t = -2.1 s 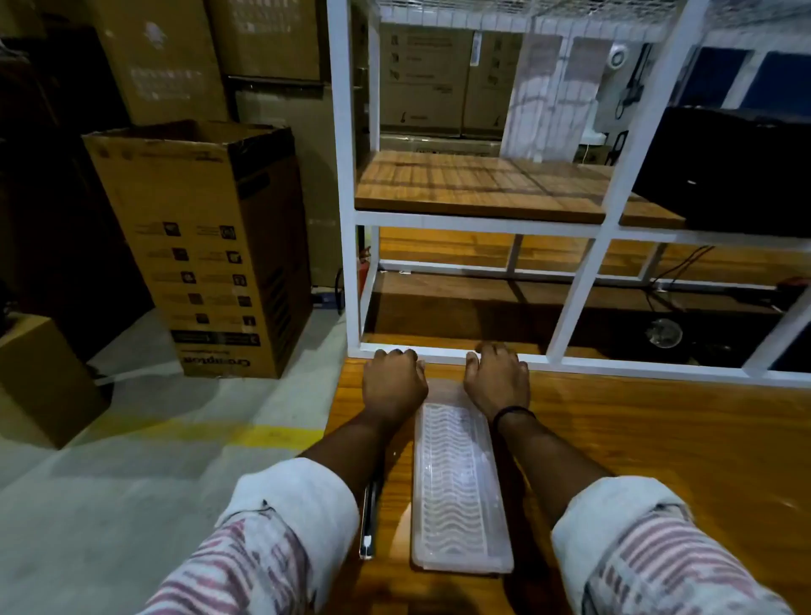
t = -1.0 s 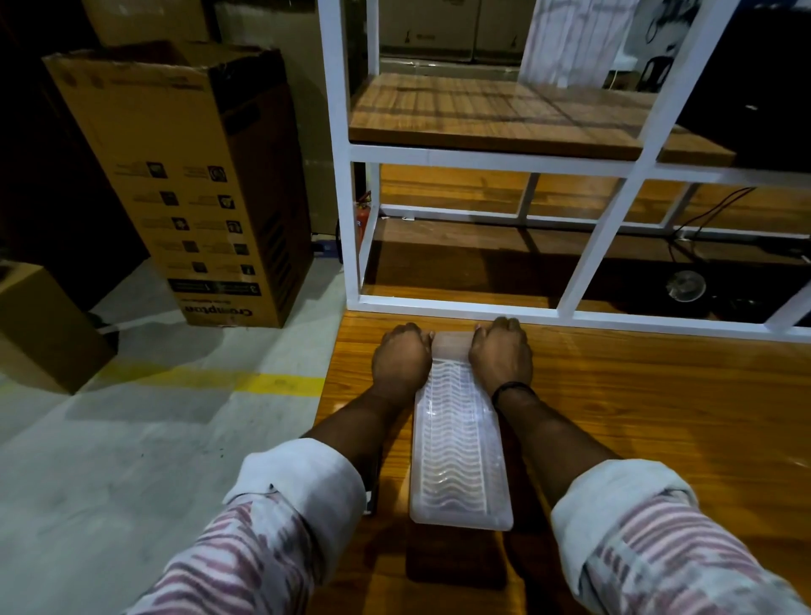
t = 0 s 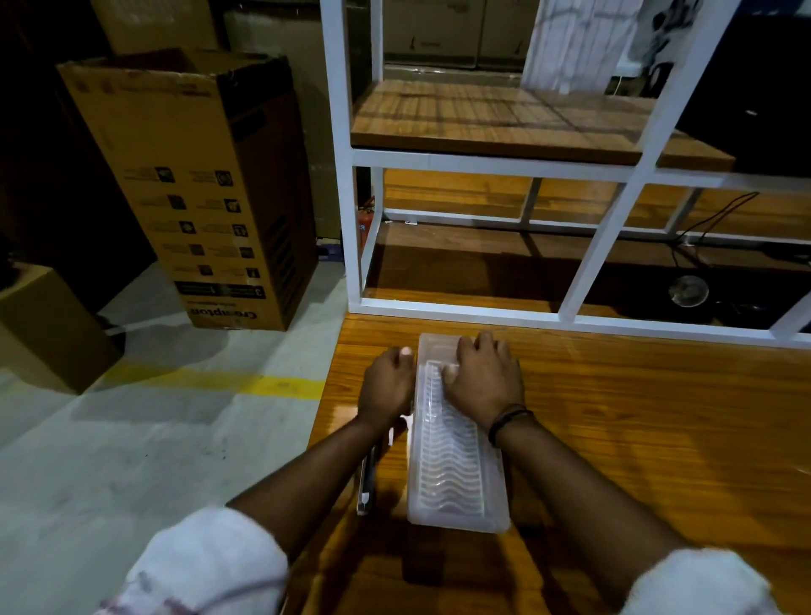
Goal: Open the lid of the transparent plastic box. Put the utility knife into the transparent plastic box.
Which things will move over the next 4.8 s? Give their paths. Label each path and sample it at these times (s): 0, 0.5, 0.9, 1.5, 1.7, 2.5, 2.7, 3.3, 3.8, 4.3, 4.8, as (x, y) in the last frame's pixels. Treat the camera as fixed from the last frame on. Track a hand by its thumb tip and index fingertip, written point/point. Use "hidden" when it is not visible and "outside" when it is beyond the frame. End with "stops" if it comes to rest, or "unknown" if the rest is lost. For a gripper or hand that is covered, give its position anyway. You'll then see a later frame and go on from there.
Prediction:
transparent plastic lid: (454, 427) (453, 429) (453, 424) (449, 421) (450, 420) (531, 440) stops
silver and black utility knife: (369, 469) (369, 469) (369, 469) (369, 469) (369, 469) (369, 469) (369, 469) (355, 449) (339, 461) (340, 464) (361, 455)
left hand: (405, 349)/(418, 371) (397, 368)/(425, 386) (404, 377)/(429, 388) (406, 396)/(428, 402) (402, 402)/(426, 402) (433, 426)/(431, 405) (428, 430)/(427, 409) (375, 435)/(356, 433) (377, 446)/(347, 444) (387, 448)/(371, 471) (427, 418)/(412, 436)
right hand: (439, 369)/(463, 348) (401, 416)/(455, 369) (406, 401)/(456, 364) (396, 452)/(458, 399) (402, 447)/(458, 397) (549, 442)/(553, 402) (564, 452)/(573, 419) (511, 428)/(509, 398) (447, 435)/(439, 410) (440, 434)/(431, 413) (438, 382)/(426, 386)

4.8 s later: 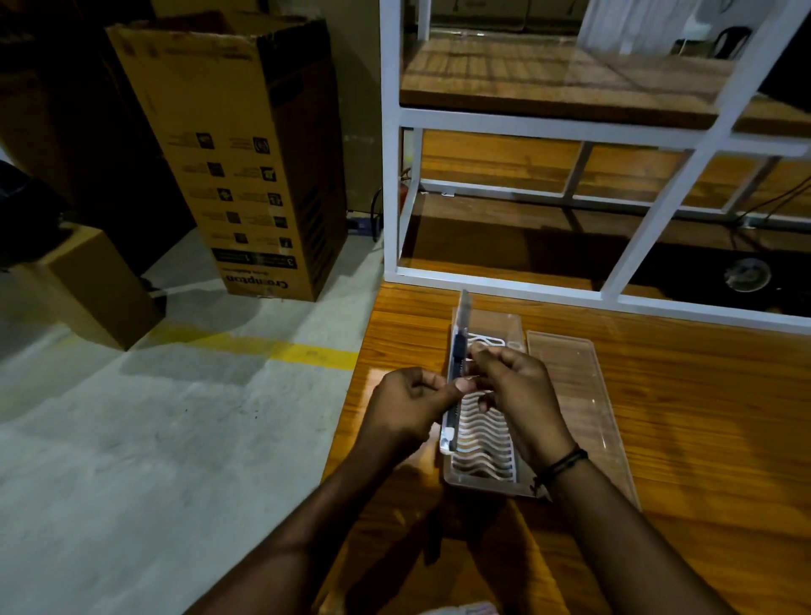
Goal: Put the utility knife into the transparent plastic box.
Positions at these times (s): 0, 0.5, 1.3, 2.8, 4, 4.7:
silver and black utility knife: (455, 375) (493, 377) (492, 377) (490, 372) (481, 388) (476, 386)
left hand: (466, 383)/(450, 400) (497, 467)/(483, 362) (497, 458)/(488, 356) (500, 442)/(485, 354) (473, 379)/(469, 376) (456, 386)/(448, 367)
right hand: (479, 349)/(466, 352) (499, 344)/(491, 345) (494, 363)/(499, 334) (490, 392)/(494, 347) (480, 409)/(487, 362) (471, 400)/(463, 376)

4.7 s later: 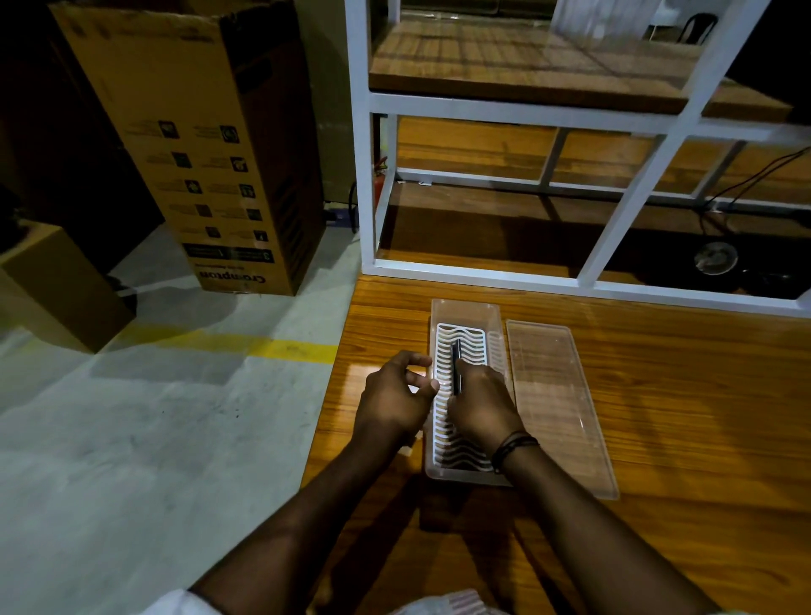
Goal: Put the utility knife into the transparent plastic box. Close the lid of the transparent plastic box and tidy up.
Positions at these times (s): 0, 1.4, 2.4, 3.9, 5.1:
transparent plastic lid: (556, 403) (553, 403) (528, 372) (467, 388) (463, 388)
left hand: (437, 379)/(428, 361) (435, 378)/(427, 363) (436, 377)/(429, 361) (426, 331)/(430, 345) (422, 310)/(419, 336)
right hand: (452, 393)/(443, 369) (539, 410)/(592, 394) (504, 367)/(498, 322) (488, 331)/(492, 334) (499, 329)/(491, 364)

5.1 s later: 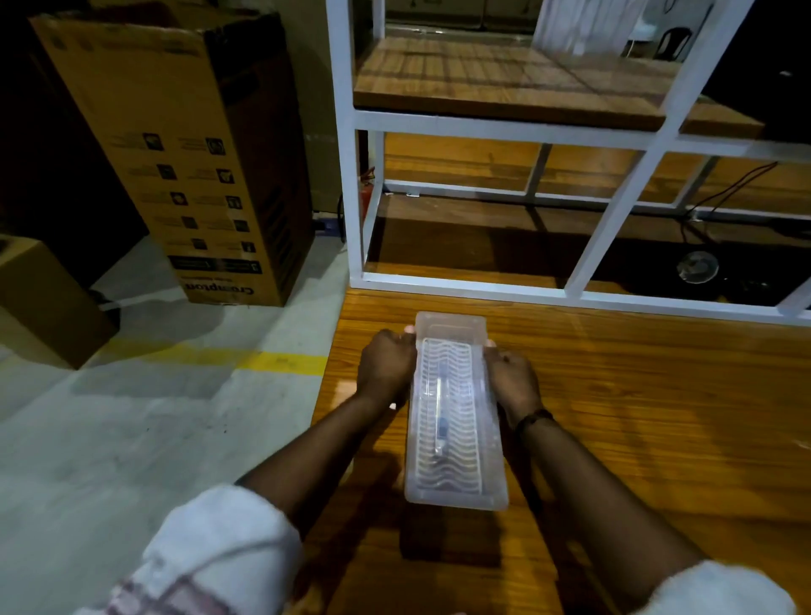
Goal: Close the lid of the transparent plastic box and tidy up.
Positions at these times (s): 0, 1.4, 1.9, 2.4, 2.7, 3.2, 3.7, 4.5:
left hand: (410, 326)/(409, 352) (424, 409)/(418, 416) (426, 407)/(415, 408) (434, 378)/(432, 335) (440, 380)/(429, 332) (427, 343)/(421, 310) (431, 342)/(422, 311) (433, 338)/(420, 303)
right hand: (488, 343)/(481, 378) (497, 398)/(495, 415) (496, 401)/(501, 402) (471, 384)/(477, 343) (461, 390)/(474, 355) (471, 341)/(477, 325) (473, 336)/(476, 322) (480, 305)/(477, 313)

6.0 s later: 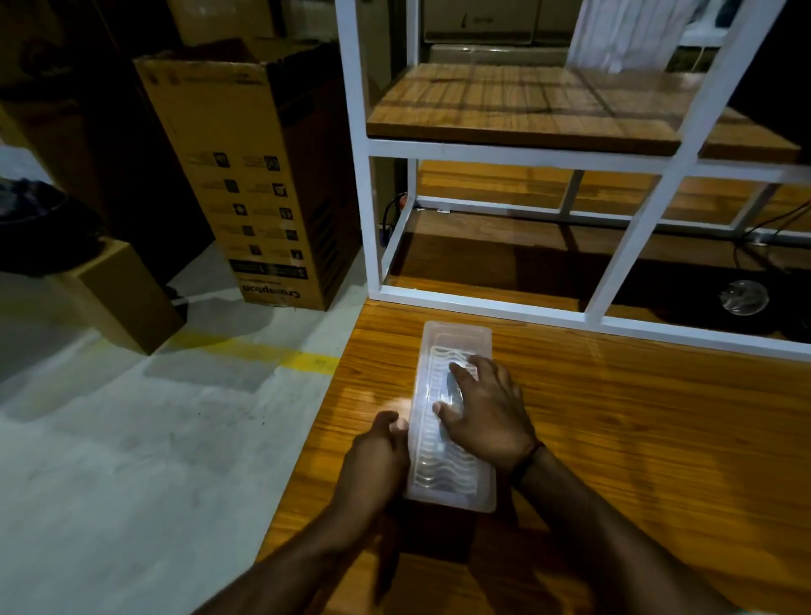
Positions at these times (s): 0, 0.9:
left hand: (403, 419)/(404, 416) (416, 441)/(408, 411)
right hand: (434, 401)/(450, 362) (433, 310)/(435, 319)

